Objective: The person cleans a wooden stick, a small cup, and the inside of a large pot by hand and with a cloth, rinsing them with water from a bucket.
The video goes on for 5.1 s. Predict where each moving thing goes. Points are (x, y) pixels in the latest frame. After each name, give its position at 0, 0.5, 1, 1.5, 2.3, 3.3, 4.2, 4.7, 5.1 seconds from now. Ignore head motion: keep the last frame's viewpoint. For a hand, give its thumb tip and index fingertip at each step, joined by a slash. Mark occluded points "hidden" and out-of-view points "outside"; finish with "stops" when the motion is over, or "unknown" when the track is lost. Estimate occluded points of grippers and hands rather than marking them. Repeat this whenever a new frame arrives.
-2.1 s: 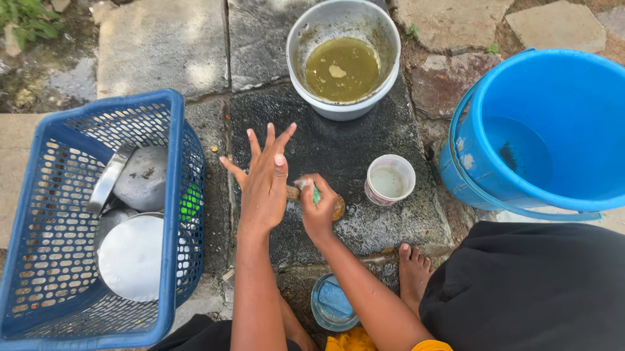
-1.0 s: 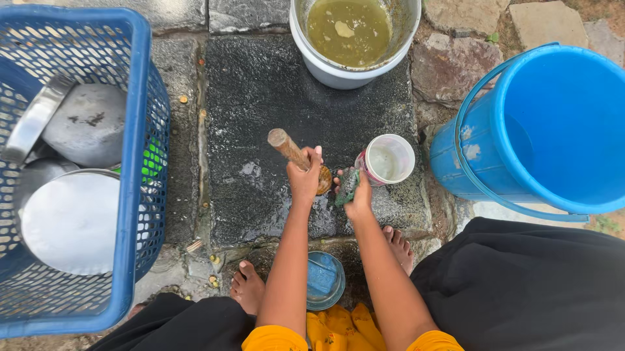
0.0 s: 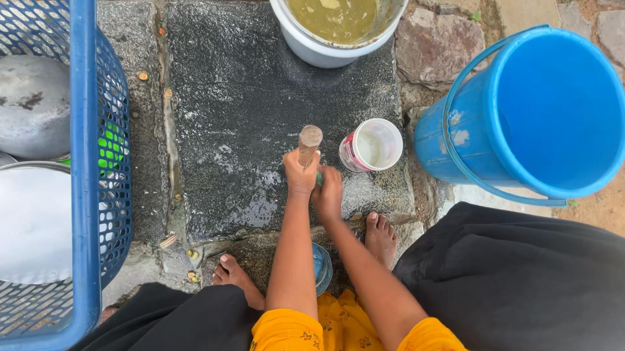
wooden masher with long handle: (308, 155) (266, 155) (288, 148) (280, 153) (270, 171) (278, 173) (300, 150) (252, 157) (278, 156)
green scrub pad: (319, 178) (316, 176) (313, 174) (311, 173) hidden hidden (306, 196) (296, 177) (303, 152)
left hand: (315, 153)/(312, 158) (283, 144)/(287, 166) (305, 146)/(304, 164) (300, 149)/(301, 167) (281, 156)/(285, 178) (297, 162)/(296, 168) (304, 152)/(298, 157) (280, 152)/(281, 172) (290, 153)/(285, 170)
right hand: (318, 182)/(319, 168) (301, 209)/(300, 193) (307, 179)/(312, 168) (310, 180)/(313, 167) (298, 201)/(297, 193) (303, 204)/(306, 190) (297, 190)/(304, 179) (300, 183)/(295, 170) (299, 196)/(298, 182)

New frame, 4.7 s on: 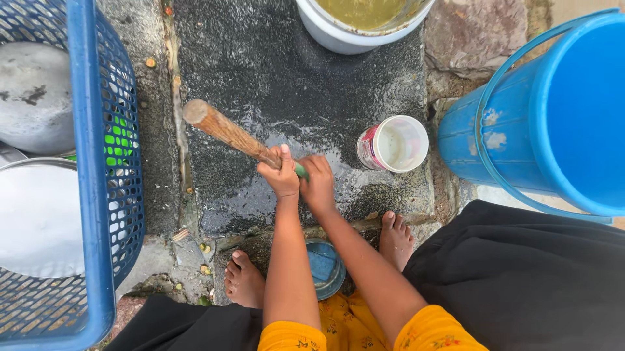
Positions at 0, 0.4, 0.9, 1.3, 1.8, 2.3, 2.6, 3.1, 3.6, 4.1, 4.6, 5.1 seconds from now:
wooden masher with long handle: (254, 148) (282, 148) (196, 96) outside (183, 105) (183, 64) (95, 74) (96, 67) (111, 86) (185, 122) (183, 67) (241, 73)
green scrub pad: (301, 171) (309, 143) (322, 106) outside outside (395, 92) (410, 99) (395, 130) (369, 104) (392, 82) (413, 63) (304, 97)
left hand: (284, 144)/(286, 164) (295, 144)/(289, 163) (230, 72)/(249, 95) outside (268, 22)/(283, 55) (300, 33)/(319, 71) (259, 5)/(289, 54) (267, 13)/(299, 61) (282, 12)/(301, 60) (342, 32)/(338, 89) (366, 43)/(348, 97) (270, 59)/(270, 87)
right hand: (305, 176)/(300, 163) (304, 189)/(303, 174) (320, 94)/(317, 90) outside (457, 22)/outside (406, 110)/(398, 50) (420, 130)/(423, 74) (409, 136)/(408, 106) (382, 126)/(377, 92) (388, 108)/(395, 60) (405, 88)/(406, 47) (313, 110)/(306, 92)

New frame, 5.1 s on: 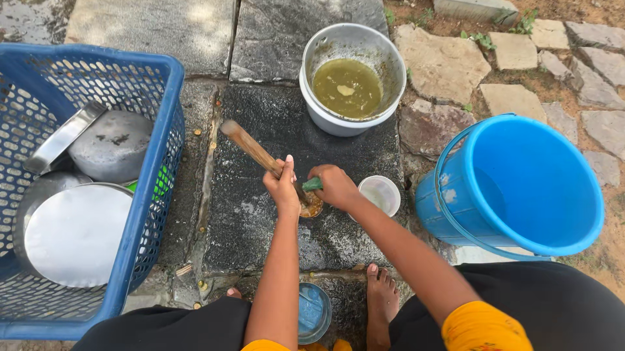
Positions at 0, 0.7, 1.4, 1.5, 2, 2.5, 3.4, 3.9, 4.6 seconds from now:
wooden masher with long handle: (270, 165) (280, 187) (300, 191) (295, 189) (282, 201) (284, 201) (275, 221) (299, 208) (284, 207)
green scrub pad: (311, 184) (310, 217) (319, 200) (314, 204) (307, 217) (307, 235) (307, 224) (323, 203) (324, 193)
left hand: (290, 158)/(288, 174) (298, 178)/(291, 194) (314, 187)/(301, 196) (312, 188)/(300, 198) (300, 194)/(295, 213) (299, 194)/(294, 213) (297, 196)/(301, 214) (311, 188)/(317, 201) (299, 186)/(306, 202)
right hand: (318, 194)/(313, 181) (311, 222)/(311, 209) (316, 203)/(318, 194) (314, 206)/(316, 198) (307, 220)/(308, 209) (305, 239)/(305, 226) (309, 229)/(311, 216) (322, 207)/(324, 197) (324, 197)/(325, 186)

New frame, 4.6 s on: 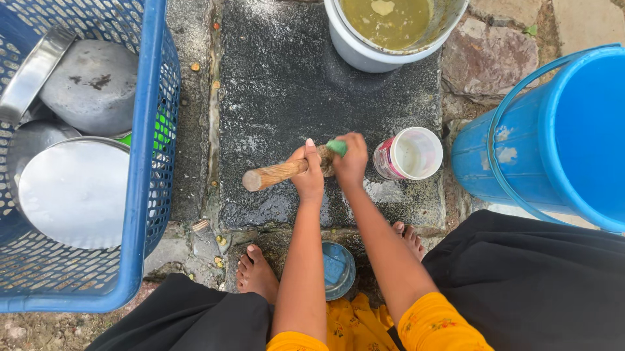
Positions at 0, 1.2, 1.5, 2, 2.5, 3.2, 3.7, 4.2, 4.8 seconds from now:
wooden masher with long handle: (291, 169) (256, 184) (302, 161) (243, 166) (238, 112) (235, 95) (246, 150) (330, 101) (337, 152)
green scrub pad: (337, 147) (322, 191) (334, 165) (336, 199) (359, 172) (357, 170) (385, 178) (369, 169) (363, 164)
left hand: (308, 144)/(317, 162) (291, 161)/(301, 180) (323, 163)/(321, 178) (290, 166)/(300, 180) (306, 137)/(310, 160) (312, 130)/(320, 151) (301, 129)/(312, 156) (349, 144)/(344, 154) (355, 138)/(343, 132)
right hand: (337, 152)/(339, 139) (325, 196)/(325, 180) (327, 168)/(328, 160) (328, 196)/(335, 187) (348, 171)/(357, 157) (336, 174)/(353, 159) (384, 175)/(382, 159) (353, 167)/(358, 158) (357, 157)/(349, 150)

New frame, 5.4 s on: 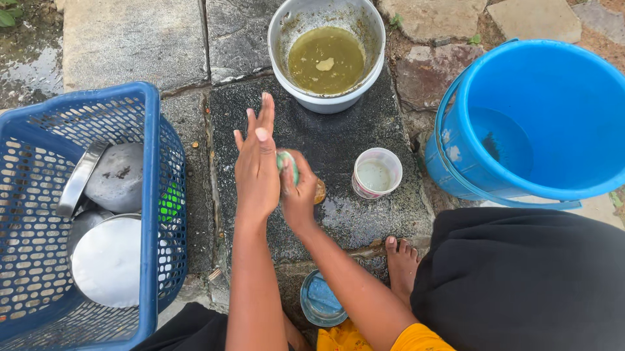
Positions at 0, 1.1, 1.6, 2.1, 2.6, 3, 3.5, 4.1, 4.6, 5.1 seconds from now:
wooden masher with long handle: (308, 185) (297, 169) (302, 179) (293, 177) (276, 182) (287, 192) (284, 194) (292, 189) (301, 181) (297, 172)
green scrub pad: (288, 166) (332, 188) (327, 196) (326, 198) (319, 211) (341, 208) (333, 258) stops
left hand: (262, 129)/(268, 95) (288, 129)/(294, 119) (291, 165)/(286, 168) (283, 154)/(265, 148) (268, 149)/(260, 160) (277, 157)/(268, 167) (285, 161)/(276, 171) (298, 155)/(288, 163) (311, 155)/(307, 145) (313, 159)/(306, 161)
right hand: (285, 162)/(276, 157) (328, 182)/(327, 181) (323, 202)/(322, 191) (325, 202)/(326, 191) (321, 212)/(320, 204) (339, 194)/(335, 196) (375, 163)/(374, 168) (352, 123)/(365, 139) (273, 151)/(282, 150) (376, 149)/(386, 144)

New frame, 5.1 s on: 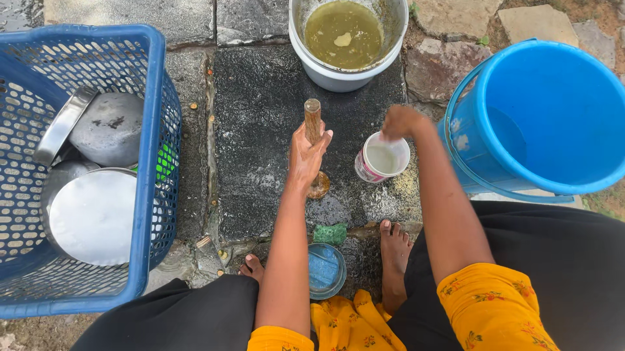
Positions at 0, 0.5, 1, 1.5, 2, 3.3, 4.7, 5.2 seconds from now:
wooden masher with long handle: (314, 144) (316, 136) (319, 133) (322, 137) (320, 131) (321, 136) (312, 141) (261, 161)
left hand: (332, 132)/(325, 134) (334, 119)/(327, 118) (318, 49)/(331, 67) (327, 61)/(343, 76) (318, 58)/(338, 73) (321, 59)/(336, 85) (288, 83)/(300, 95) (310, 148)/(316, 161)
right hand: (384, 137)/(393, 134) (369, 166)/(372, 170) (336, 65)/(330, 86) (346, 122)/(355, 130) (377, 165)/(381, 168) (341, 151)/(338, 155) (329, 184)/(327, 160) (350, 166)/(343, 163)

